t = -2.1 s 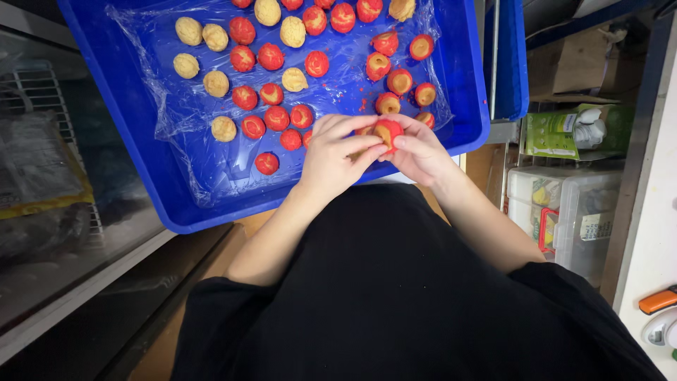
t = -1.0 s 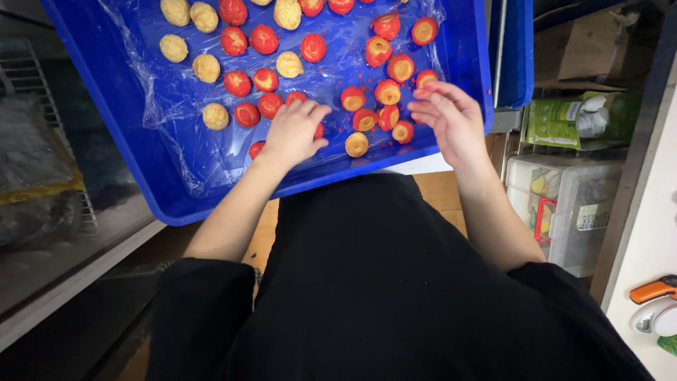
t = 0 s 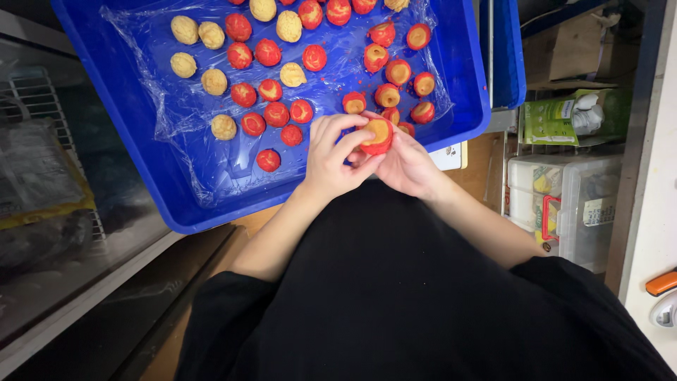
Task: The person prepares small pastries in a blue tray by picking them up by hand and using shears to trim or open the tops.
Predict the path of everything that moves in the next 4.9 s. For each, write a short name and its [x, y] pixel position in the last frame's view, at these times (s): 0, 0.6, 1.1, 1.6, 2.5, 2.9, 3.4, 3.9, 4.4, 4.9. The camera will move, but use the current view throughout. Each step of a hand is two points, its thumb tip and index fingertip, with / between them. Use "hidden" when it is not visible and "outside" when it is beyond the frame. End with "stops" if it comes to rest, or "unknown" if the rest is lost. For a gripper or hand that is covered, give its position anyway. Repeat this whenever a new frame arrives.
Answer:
red pastry puff: [376, 135] [386, 135] [388, 130] [383, 140] [335, 132] [338, 135] stops
red pastry puff: [291, 135] [291, 135] [291, 135] [291, 135] [291, 135] [291, 135] [297, 138] [302, 141] [364, 138] [417, 151]
left hand: [381, 155]/[370, 133] [392, 163]/[381, 135] [394, 162]/[382, 133] [375, 157]/[377, 156] [343, 145]/[335, 120] [333, 148]/[338, 122] [316, 144]/[313, 117] [307, 152]/[302, 132] [352, 151]/[347, 123] [412, 172]/[409, 151]
right hand: [397, 131]/[365, 115] [396, 137]/[380, 114] [396, 134]/[380, 111] [389, 146]/[374, 125] [386, 127]/[378, 105] [399, 118]/[388, 100] [407, 116]/[397, 100] [402, 117]/[392, 102] [373, 159]/[371, 115] [429, 157]/[412, 124]

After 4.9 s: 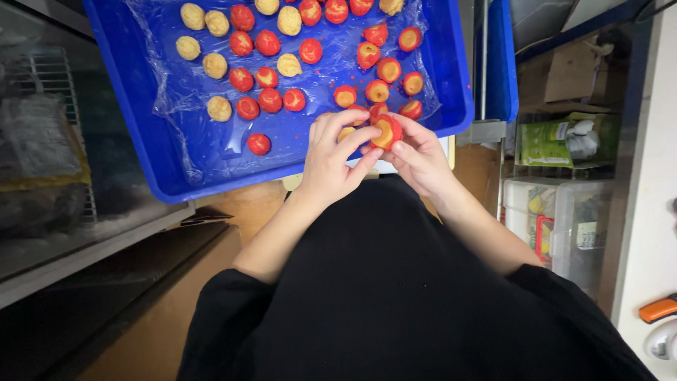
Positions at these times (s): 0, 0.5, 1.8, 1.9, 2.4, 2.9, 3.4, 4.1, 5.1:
red pastry puff: [384, 132] [435, 124] [401, 138] [388, 138] [318, 129] [299, 141] stops
red pastry puff: [294, 99] [294, 99] [294, 99] [294, 99] [296, 101] [289, 89] [284, 121] [286, 130] [318, 105]
red pastry puff: [258, 144] [258, 144] [258, 144] [258, 144] [258, 144] [258, 144] hidden hidden [268, 156]
left hand: [379, 153]/[375, 131] [430, 157]/[429, 126] [411, 156]/[404, 144] [396, 156]/[386, 148] [297, 118]/[294, 94] [298, 104]/[297, 70] [293, 142]/[279, 118] [286, 144]/[286, 132] [272, 172]/[270, 146]
right hand: [398, 143]/[385, 114] [439, 132]/[425, 108] [410, 149]/[389, 128] [400, 146]/[378, 126] [323, 143]/[314, 121] [306, 137]/[311, 116] [309, 122]/[289, 111] [299, 132]/[289, 118] [321, 118]/[319, 96]

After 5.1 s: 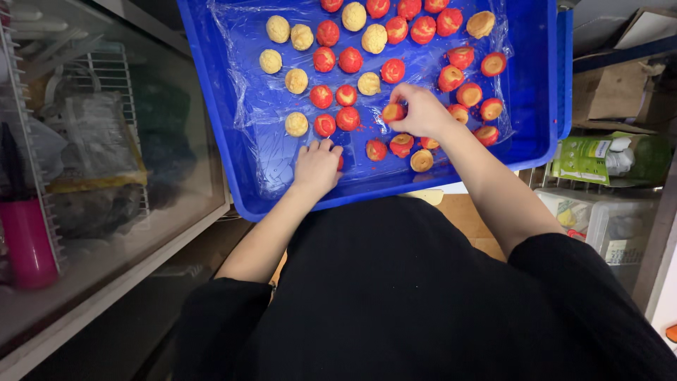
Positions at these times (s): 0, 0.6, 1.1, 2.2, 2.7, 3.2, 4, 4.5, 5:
red pastry puff: [338, 162] [366, 153] [382, 159] [380, 162] [381, 166] [383, 165] [374, 161] [357, 165] [357, 168]
yellow pastry puff: [368, 84] [368, 84] [368, 84] [368, 84] [368, 84] [368, 84] [368, 84] [366, 86] [377, 100]
left hand: [339, 177]/[338, 151] [383, 171]/[362, 142] [379, 181]/[375, 161] [368, 174]/[365, 163] [379, 196]/[375, 169] [385, 197]/[382, 172] [375, 184]/[369, 150] [351, 179]/[359, 153] [358, 143]/[350, 116]
right hand: [393, 125]/[394, 102] [389, 150]/[365, 139] [388, 174]/[378, 141] [383, 179]/[373, 148] [389, 179]/[379, 143] [388, 180]/[384, 144] [385, 173]/[377, 146] [372, 109]/[371, 79] [381, 98]/[372, 86]

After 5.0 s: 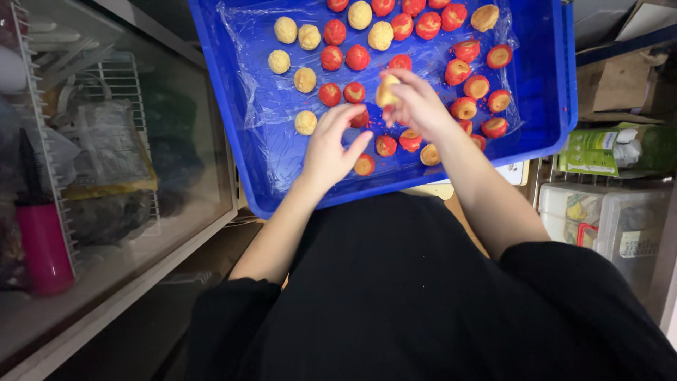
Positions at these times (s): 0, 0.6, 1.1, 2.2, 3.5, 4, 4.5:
yellow pastry puff: [387, 91] [410, 140] [412, 142] [434, 79] [425, 83] stops
red pastry puff: [400, 64] [400, 64] [400, 64] [400, 64] [406, 124] [407, 122] [418, 115]
left hand: [371, 134]/[362, 107] [412, 163]/[408, 137] [409, 151]/[411, 144] [378, 123]/[370, 111] [415, 160]/[412, 124] [420, 153]/[417, 123] [436, 146]/[426, 118]
right hand: [391, 89]/[381, 78] [420, 127]/[397, 129] [418, 129]/[395, 133] [435, 83]/[432, 53] [422, 127]/[400, 111] [426, 126]/[406, 113] [436, 121]/[418, 103]

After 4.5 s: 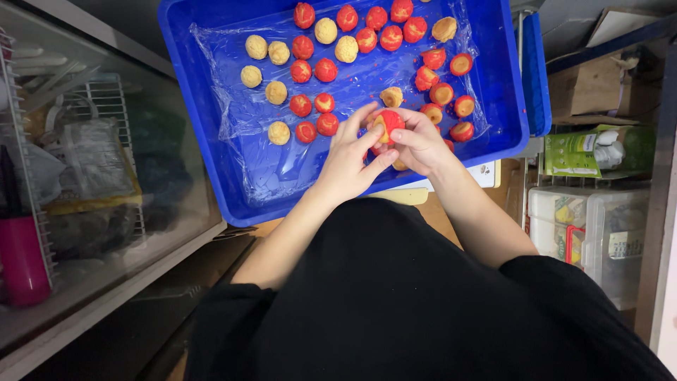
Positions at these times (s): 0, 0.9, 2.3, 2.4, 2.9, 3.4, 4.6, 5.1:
red pastry puff: [386, 127] [381, 126] [415, 123] [420, 123] [397, 103] [398, 102] [409, 61] [409, 61]
left hand: [394, 156]/[384, 130] [363, 123]/[384, 121] [384, 144]/[379, 124] [398, 150]/[395, 122] [402, 116]/[401, 67] [392, 115]/[408, 64] [389, 68]/[385, 45] [352, 63]/[350, 30]
right hand: [394, 133]/[378, 116] [371, 149]/[376, 109] [430, 134]/[397, 113] [440, 132]/[402, 112] [413, 106]/[404, 87] [408, 113]/[402, 99] [445, 119]/[451, 100] [441, 118]/[444, 102]

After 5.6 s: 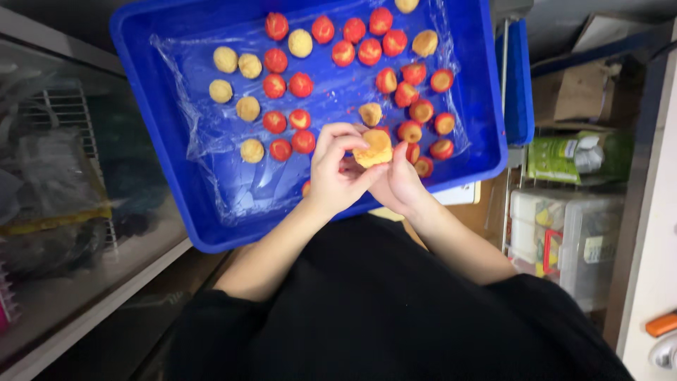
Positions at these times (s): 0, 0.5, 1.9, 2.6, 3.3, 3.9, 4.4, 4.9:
yellow pastry puff: [372, 148] [359, 181] [356, 186] [357, 171] [356, 169] [349, 174] [342, 166] [360, 171]
left hand: [383, 165]/[366, 141] [363, 204]/[348, 181] [367, 219]/[352, 188] [358, 192]/[353, 175] [353, 185]/[355, 171] [354, 193]/[346, 157] [343, 181]/[340, 145] [360, 186]/[357, 151]
right hand: [406, 144]/[355, 133] [368, 182]/[355, 154] [363, 203]/[354, 160] [360, 187]/[356, 150] [359, 184]/[357, 149] [366, 173]/[353, 157] [366, 185]/[361, 168] [373, 177]/[371, 160]

